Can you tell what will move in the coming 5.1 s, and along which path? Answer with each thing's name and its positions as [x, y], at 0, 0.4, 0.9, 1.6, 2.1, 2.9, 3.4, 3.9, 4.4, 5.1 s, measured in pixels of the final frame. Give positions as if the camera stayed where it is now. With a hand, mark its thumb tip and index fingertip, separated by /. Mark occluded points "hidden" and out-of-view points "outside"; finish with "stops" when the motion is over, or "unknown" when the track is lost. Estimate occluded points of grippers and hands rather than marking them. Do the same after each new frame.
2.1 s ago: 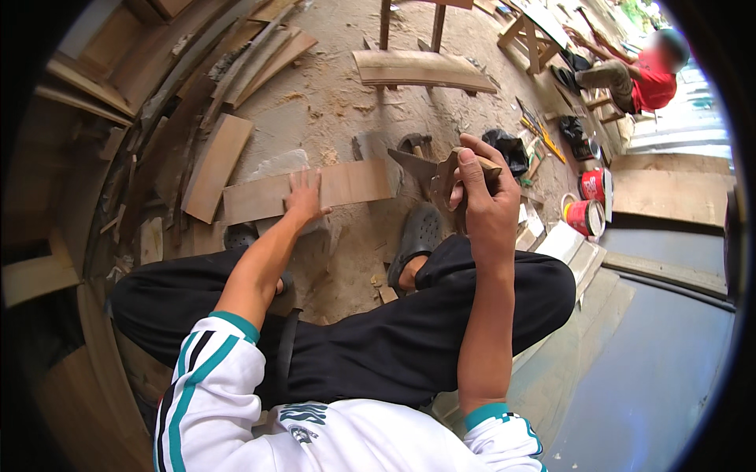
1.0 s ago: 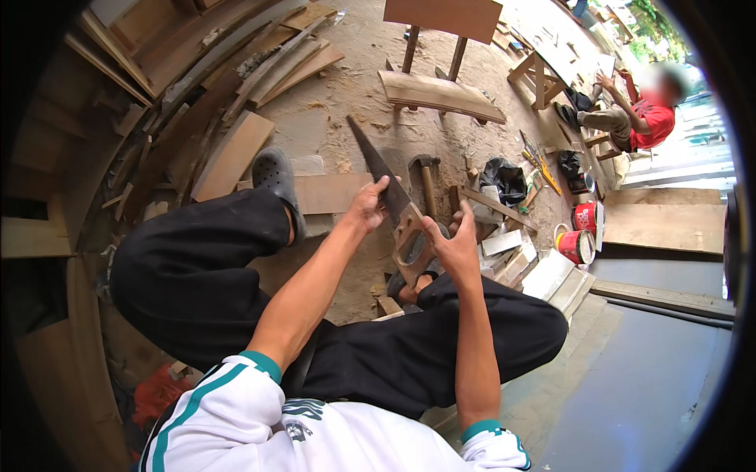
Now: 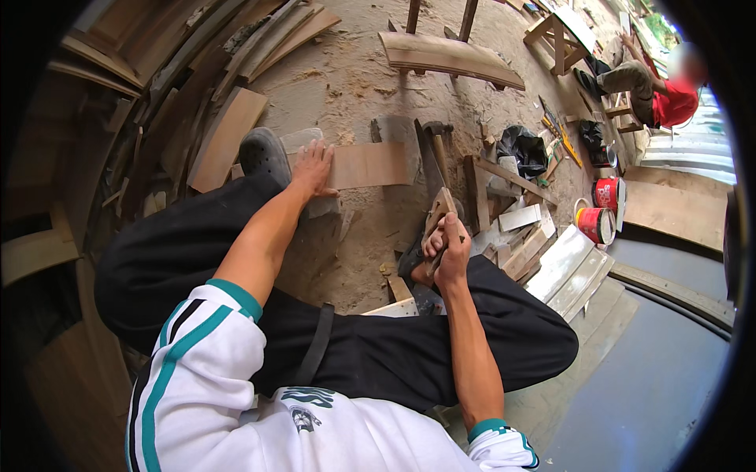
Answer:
hand saw with wooden handle: [439, 198] [405, 184] [377, 186] [369, 193] [379, 193] [366, 197] [365, 193] [362, 192] [364, 200] [366, 188]
left hand: [335, 192]/[331, 145] [338, 188]/[330, 142] [337, 192]/[331, 146] [351, 184]/[335, 142] [343, 196]/[344, 145] [347, 146]/[340, 151] stops
right hand: [453, 214]/[441, 227] [422, 224]/[413, 230] [387, 226]/[384, 234] [377, 229]/[376, 240] [387, 229]/[384, 238] [368, 235]/[373, 240] [364, 231]/[370, 237] [364, 235]/[372, 242] [366, 242]/[372, 250] [367, 226]/[372, 231]

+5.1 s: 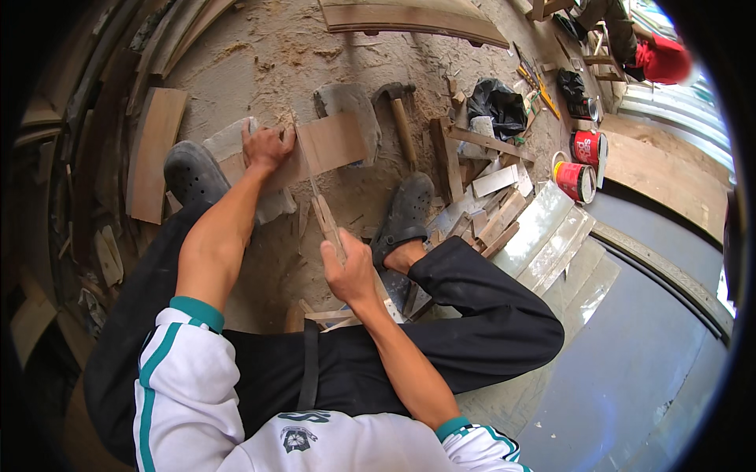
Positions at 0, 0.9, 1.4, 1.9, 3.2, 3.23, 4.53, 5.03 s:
hand saw with wooden handle: [317, 195] [320, 206] [324, 229] [317, 208] [318, 168] [314, 165] [317, 170] [321, 222]
left hand: [291, 130]/[281, 133] [291, 130]/[280, 134] [290, 130]/[280, 133] [287, 130]/[279, 132] [292, 124]/[286, 136] [290, 124]/[284, 137] [288, 126]/[283, 139] [276, 126]/[269, 141]
right hand: [327, 243]/[333, 244] [332, 256]/[336, 259] [337, 276]/[340, 282] [328, 257]/[329, 255] [334, 209]/[332, 220] [332, 213]/[331, 223] [331, 219]/[331, 226] [335, 259]/[336, 269]

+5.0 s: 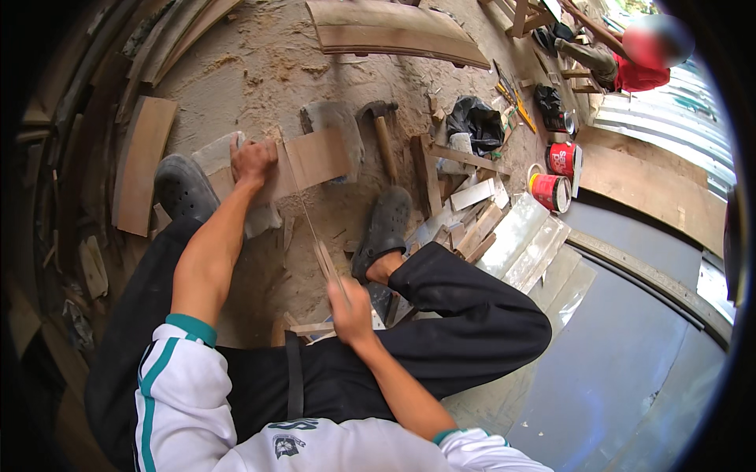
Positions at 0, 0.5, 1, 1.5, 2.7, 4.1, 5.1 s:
hand saw with wooden handle: [315, 236] [321, 260] [311, 217] [307, 188] [306, 214] [317, 207] [311, 197]
left hand: [270, 139]/[262, 153] [275, 142]/[268, 155] [276, 137]/[267, 151] [278, 137]/[270, 150] [275, 140]/[267, 153] [306, 219]/[308, 192] [278, 144]/[272, 144]
right hand: [329, 272]/[328, 281] [332, 298]/[332, 306] [325, 267]/[326, 277] [322, 236]/[323, 248] [321, 261]/[323, 268] [331, 244]/[330, 251] [324, 253]/[332, 262]

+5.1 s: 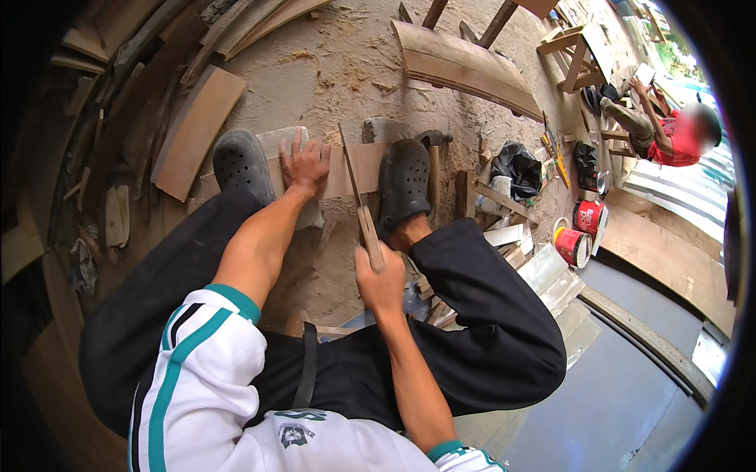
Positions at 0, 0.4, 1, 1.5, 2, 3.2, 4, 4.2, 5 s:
hand saw with wooden handle: [360, 204] [359, 219] [356, 201] [363, 227] [359, 210] [362, 242] [362, 251] [359, 210] [359, 210]
right hand: [363, 259]/[368, 268] [363, 268]/[365, 272] [360, 257]/[365, 266] [364, 270]/[369, 276] [359, 261]/[364, 271] [372, 282]/[370, 300] [369, 284]/[366, 301] [365, 257]/[362, 275] [370, 261]/[367, 280]

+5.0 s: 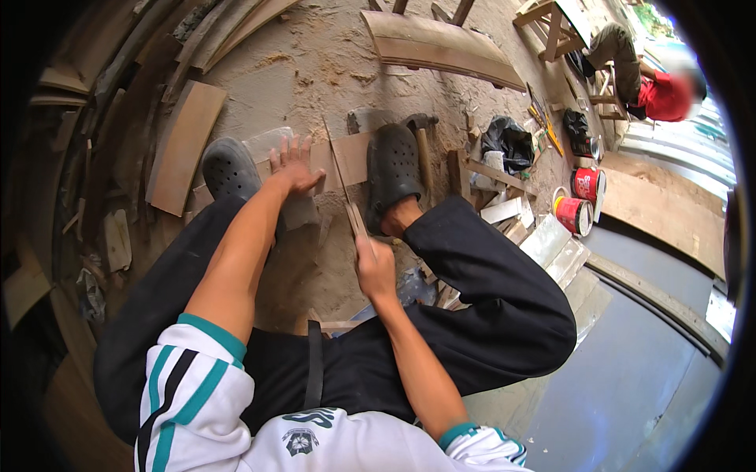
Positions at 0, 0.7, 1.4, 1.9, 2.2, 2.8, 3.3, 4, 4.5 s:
hand saw with wooden handle: [348, 201] [349, 192] [350, 194] [348, 205] [348, 194] [362, 260] [347, 210] [351, 219] [347, 196]
right hand: [365, 249]/[365, 269] [368, 237]/[366, 260] [365, 242]/[366, 262] [367, 245]/[368, 266] [364, 236]/[364, 255] [374, 294]/[374, 312] [357, 257]/[358, 271] [363, 258]/[360, 272] [362, 241]/[363, 260]

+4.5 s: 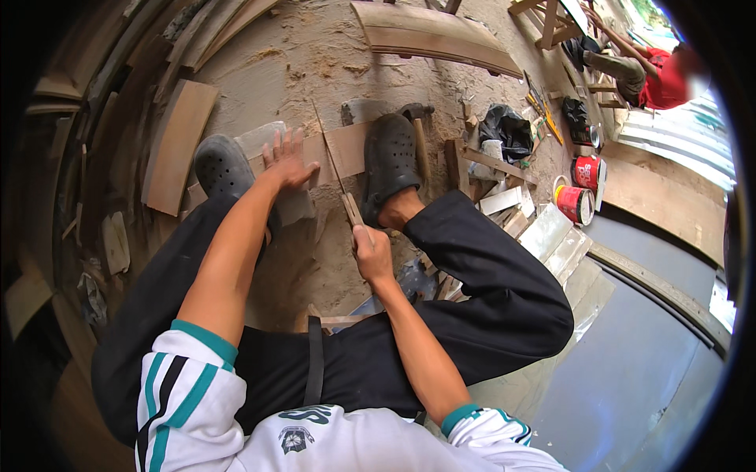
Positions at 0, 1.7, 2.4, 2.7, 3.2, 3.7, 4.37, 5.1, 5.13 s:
hand saw with wooden handle: [344, 191] [354, 238] [348, 195] [347, 195] [342, 192] [357, 243] [346, 198] [341, 194] [345, 209]
right hand: [360, 236]/[362, 255] [371, 272]/[372, 291] [365, 240]/[367, 258] [365, 239]/[367, 258] [357, 233]/[360, 251] [369, 278]/[372, 294] [359, 238]/[361, 254] [359, 242]/[361, 259] [359, 254]/[362, 270]

